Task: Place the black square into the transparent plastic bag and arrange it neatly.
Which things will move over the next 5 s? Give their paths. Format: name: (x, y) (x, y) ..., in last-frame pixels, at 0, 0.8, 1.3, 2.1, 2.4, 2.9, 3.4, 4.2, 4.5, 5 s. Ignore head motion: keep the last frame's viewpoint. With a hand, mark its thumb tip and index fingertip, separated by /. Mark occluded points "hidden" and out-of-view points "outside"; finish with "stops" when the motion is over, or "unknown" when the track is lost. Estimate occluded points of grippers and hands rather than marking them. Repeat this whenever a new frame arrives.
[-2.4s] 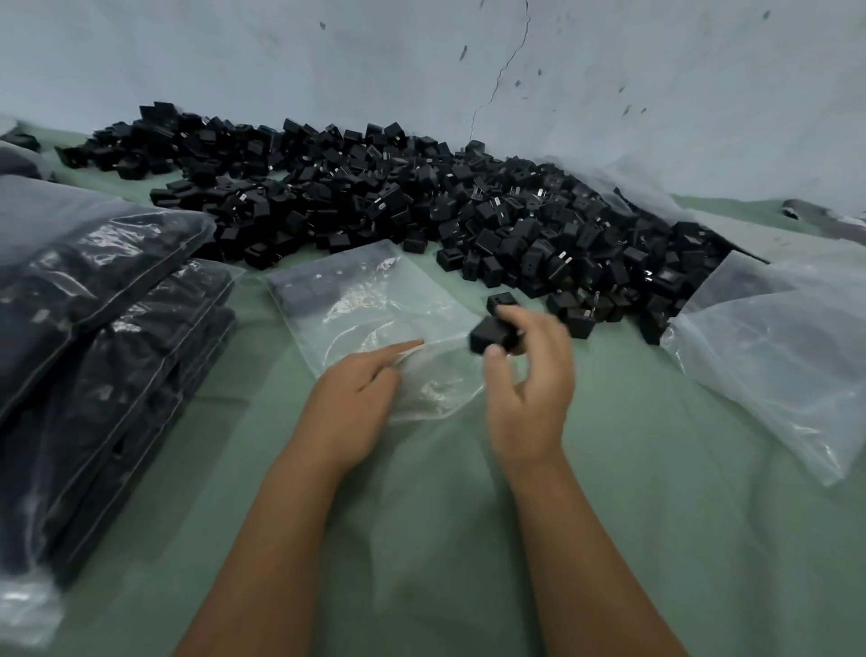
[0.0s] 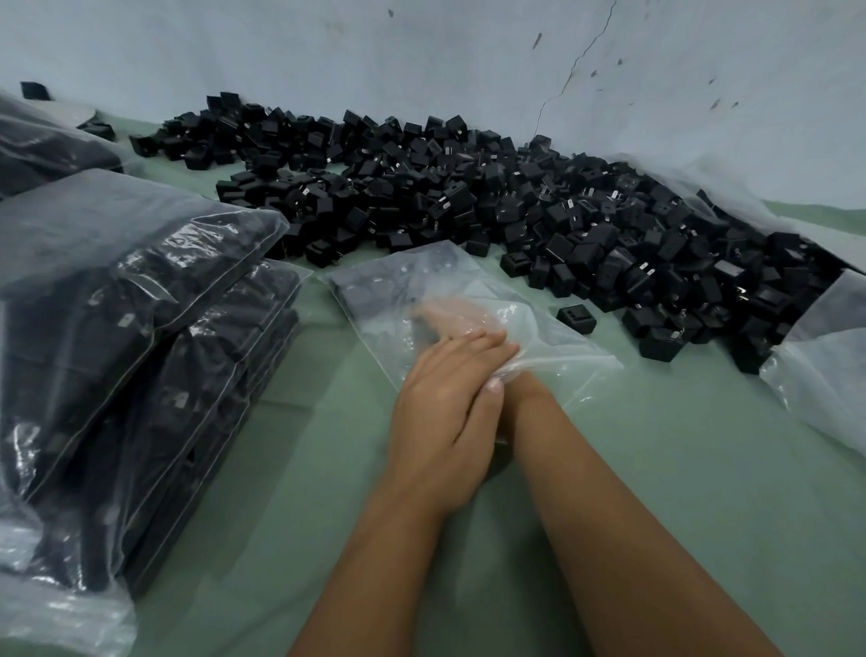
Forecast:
black cube charger: (660, 344) (665, 347) (631, 340) (501, 387) (499, 377) (480, 328) hidden hidden hidden hidden
black cube charger: (576, 318) (576, 318) (576, 318) (576, 318) (576, 318) (576, 318) (576, 318) (576, 318) (578, 317) (666, 339)
left hand: (487, 371)/(512, 340) (494, 388)/(509, 376) (493, 381)/(498, 396) (472, 360)/(489, 339) (479, 362)/(495, 339) (500, 371)/(510, 335) (502, 365)/(510, 335) (481, 367)/(501, 359) (488, 381)/(496, 380) (488, 379)/(485, 394)

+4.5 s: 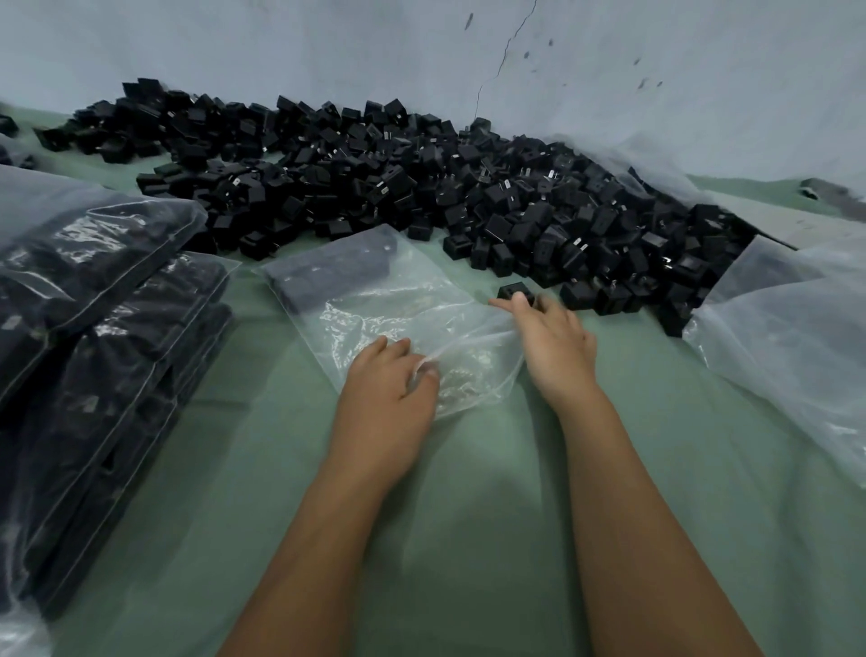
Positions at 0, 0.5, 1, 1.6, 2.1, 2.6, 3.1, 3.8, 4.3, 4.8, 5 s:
transparent zip bag: (390, 316) (394, 320) (387, 309) (388, 309) (386, 298) (383, 294) (381, 300) (398, 320) (401, 316) (403, 320) (390, 304)
black cube charger: (516, 294) (592, 308) (467, 373) (468, 350) (438, 305) hidden hidden hidden hidden hidden hidden
black cube charger: hidden hidden (612, 299) (612, 299) (612, 299) (612, 299) (612, 299) (612, 299) (600, 319) (587, 308) (453, 364)
left hand: (427, 362)/(438, 361) (427, 360)/(427, 376) (408, 346)/(433, 337) (426, 352)/(441, 335) (440, 354)/(455, 318) (437, 345)/(454, 307) (421, 347)/(440, 313) (431, 361)/(453, 344) (435, 364)/(457, 360) (439, 355)/(455, 373) (415, 343)/(437, 328)
right hand: (518, 295)/(490, 292) (578, 304)/(585, 288) (474, 385)/(461, 354) (471, 380)/(467, 379) (430, 370)/(427, 347) unknown

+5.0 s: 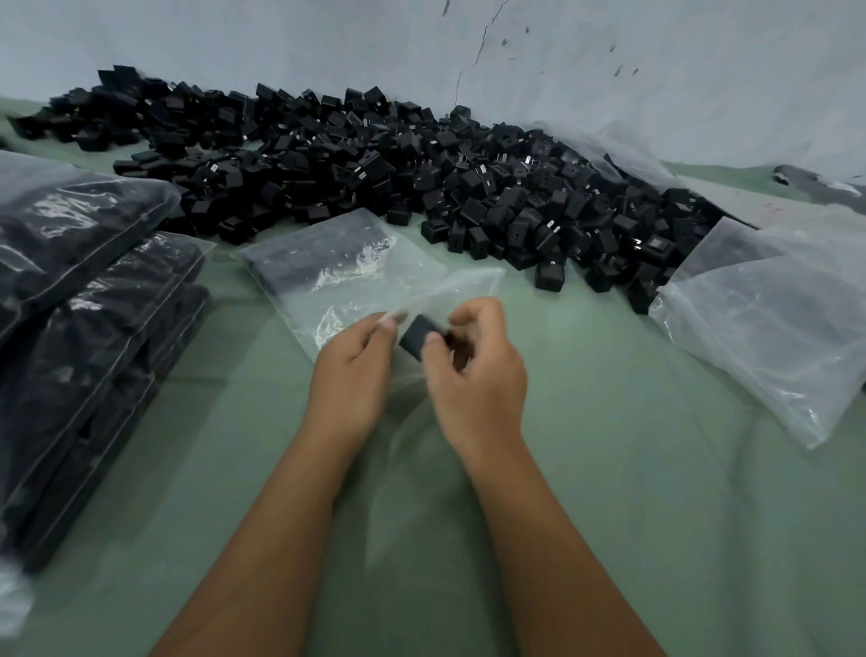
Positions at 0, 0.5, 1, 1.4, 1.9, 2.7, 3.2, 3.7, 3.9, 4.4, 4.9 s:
transparent zip bag: (363, 282) (361, 282) (357, 275) (360, 282) (356, 281) (369, 300) (372, 304) (374, 302) (371, 301) (358, 297) (362, 296)
black cube charger: (421, 336) (396, 356) (333, 325) hidden hidden hidden hidden hidden hidden hidden hidden
black cube charger: (549, 275) (549, 275) (549, 275) (549, 275) (549, 275) (549, 275) (544, 299) (543, 294) (512, 288) (432, 347) (409, 354)
left hand: (387, 318)/(409, 305) (374, 309)/(400, 298) (404, 322)/(416, 301) (406, 321)/(417, 298) (387, 322)/(411, 303) (403, 329)/(414, 344) (405, 330)/(420, 339) (409, 330)/(417, 349) (411, 332)/(409, 349) (397, 326)/(422, 343) (389, 319)/(417, 323)
right hand: (424, 330)/(444, 324) (418, 375)/(410, 379) (392, 347)/(380, 365) unknown

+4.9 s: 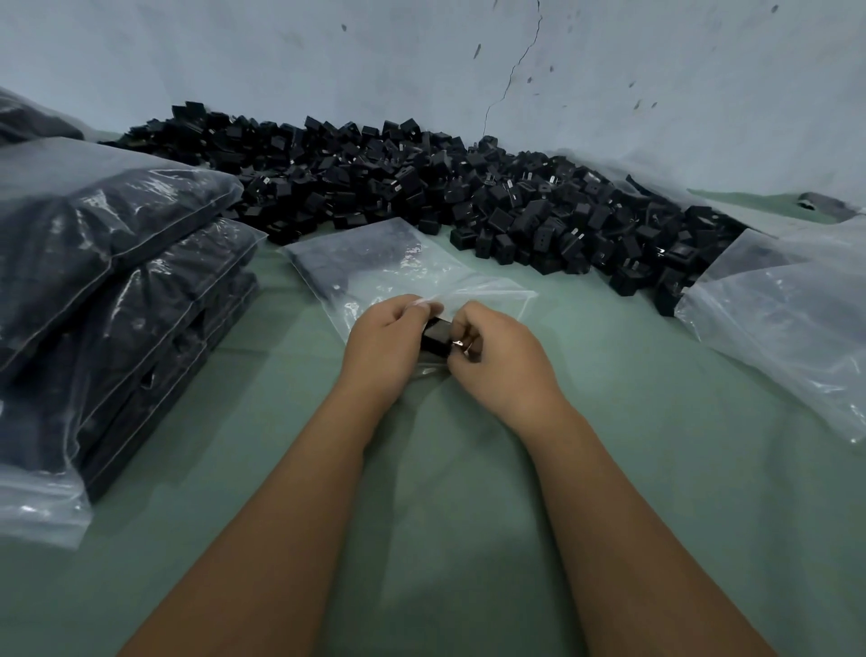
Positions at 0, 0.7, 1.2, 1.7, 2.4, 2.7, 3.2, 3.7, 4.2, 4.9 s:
transparent zip bag: (398, 278) (397, 272) (394, 270) (392, 271) (400, 287) (396, 301) (394, 300) (392, 306) (382, 293) (384, 302)
black cube charger: (626, 280) (626, 280) (626, 280) (626, 280) (626, 280) (626, 280) (616, 279) (543, 289) (385, 328) (374, 348)
left hand: (422, 300)/(447, 305) (429, 290)/(447, 284) (425, 285)/(441, 269) (418, 282)/(436, 268) (418, 307)/(435, 309) (405, 327)/(410, 332) (400, 320)/(413, 338) (407, 323)/(412, 337) (365, 297)/(363, 320) (322, 247)/(356, 285)
right hand: (456, 354)/(456, 344) (445, 336)/(430, 322) unknown

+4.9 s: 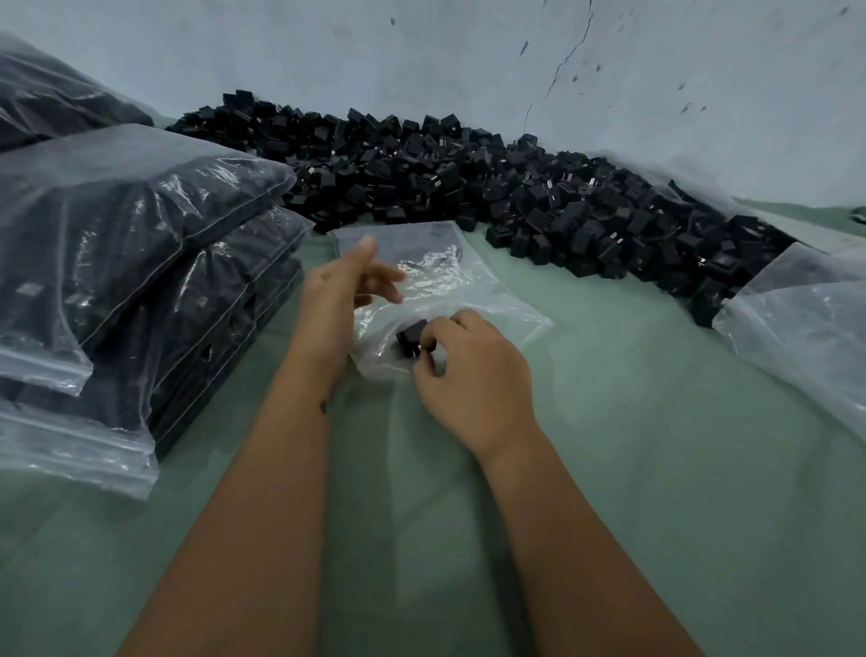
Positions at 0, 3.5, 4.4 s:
left hand: (372, 239)/(400, 277) (395, 294)/(413, 282) (452, 328)/(467, 332)
right hand: (426, 354)/(423, 344) (417, 321)/(415, 320) (727, 323)/(745, 314)

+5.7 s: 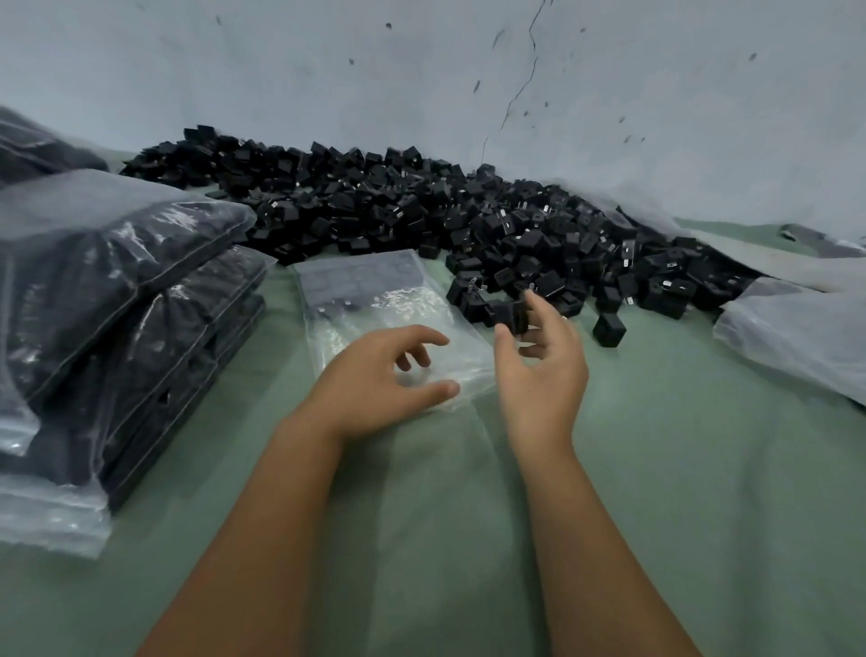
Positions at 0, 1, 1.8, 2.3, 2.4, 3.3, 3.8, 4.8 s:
black cube charger: (511, 316) (407, 364) (414, 362) (411, 327) (412, 319) hidden hidden hidden
black cube charger: hidden (493, 313) (493, 313) (493, 313) (493, 313) (493, 313) (493, 313) (423, 327)
left hand: (453, 385)/(450, 353) (386, 329)/(393, 330) (413, 337)/(422, 340) (310, 286)/(331, 269) (317, 286)/(336, 269) (370, 348)/(392, 323) (387, 352)/(419, 342) (413, 357)/(425, 363)
right hand: (499, 323)/(525, 288) (413, 379)/(403, 350) (414, 370)/(414, 380) (410, 365)/(424, 388) (407, 361)/(411, 366) (402, 358)/(402, 364) (522, 300)/(496, 295) (413, 345)/(426, 294)

